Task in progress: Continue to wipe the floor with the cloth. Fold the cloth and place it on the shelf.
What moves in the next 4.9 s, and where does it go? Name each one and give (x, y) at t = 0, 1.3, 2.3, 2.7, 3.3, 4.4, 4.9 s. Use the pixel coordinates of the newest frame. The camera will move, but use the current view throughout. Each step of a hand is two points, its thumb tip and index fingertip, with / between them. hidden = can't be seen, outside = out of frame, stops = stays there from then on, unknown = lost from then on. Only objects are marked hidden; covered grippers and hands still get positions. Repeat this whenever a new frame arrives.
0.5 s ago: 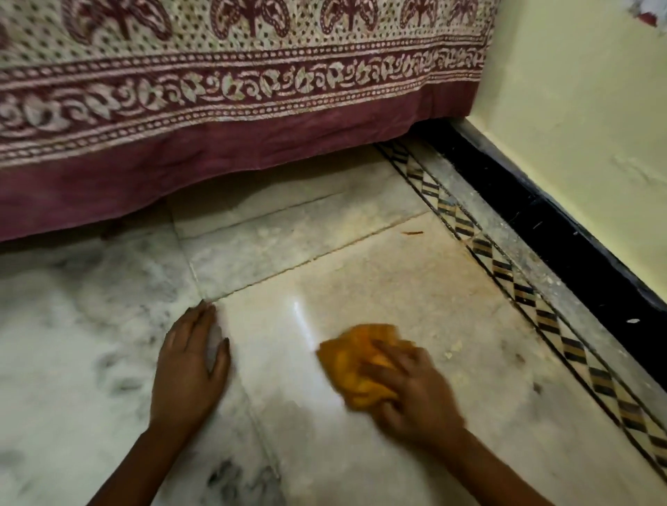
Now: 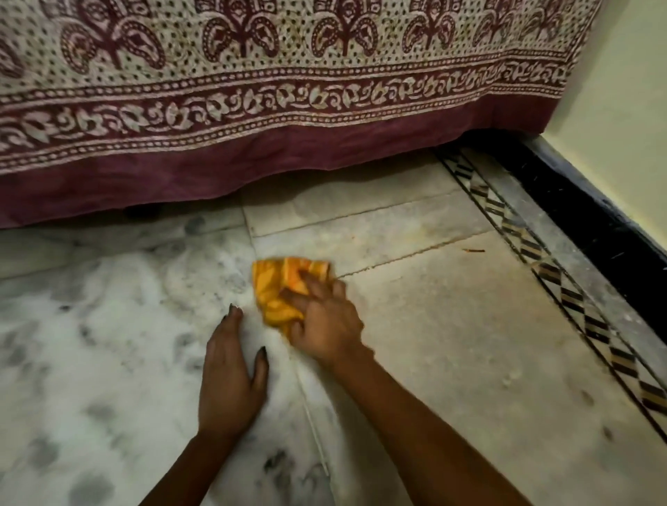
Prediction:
yellow-orange patterned cloth: (290, 292) (298, 334) (493, 276) (534, 377) (337, 360) (378, 200) (444, 200)
left hand: (264, 343)/(240, 307) (257, 369)/(248, 342) (356, 367)/(349, 336) (369, 359)/(359, 331) (316, 332)/(299, 299) (292, 185)/(352, 121) (535, 73)/outside
right hand: (287, 313)/(279, 282) (301, 366)/(288, 328) (476, 290)/(493, 269) (526, 405)/(527, 364) (333, 401)/(317, 356) (554, 3)/outside (480, 223)/(488, 81)

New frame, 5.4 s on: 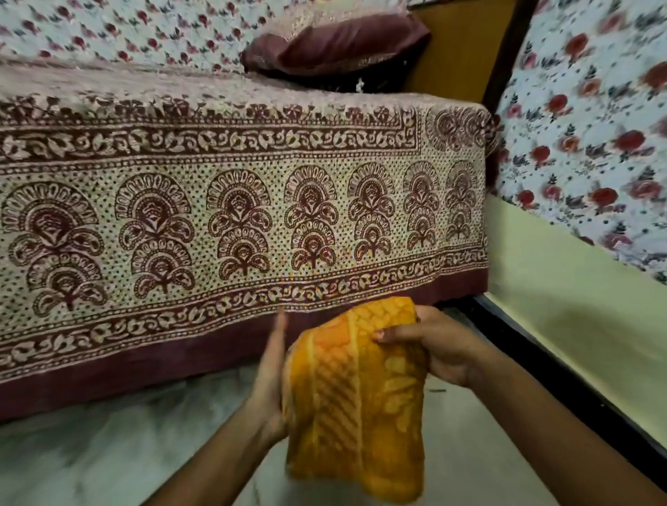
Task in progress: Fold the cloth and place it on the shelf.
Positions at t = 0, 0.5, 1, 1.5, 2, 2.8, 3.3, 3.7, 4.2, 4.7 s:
yellow-orange patterned cloth: (356, 396) (381, 312) outside hidden hidden hidden hidden hidden hidden hidden
left hand: (301, 309)/(350, 330) (371, 300)/(319, 244) outside unknown
right hand: (368, 339)/(362, 323) (400, 284)/(393, 261) outside unknown

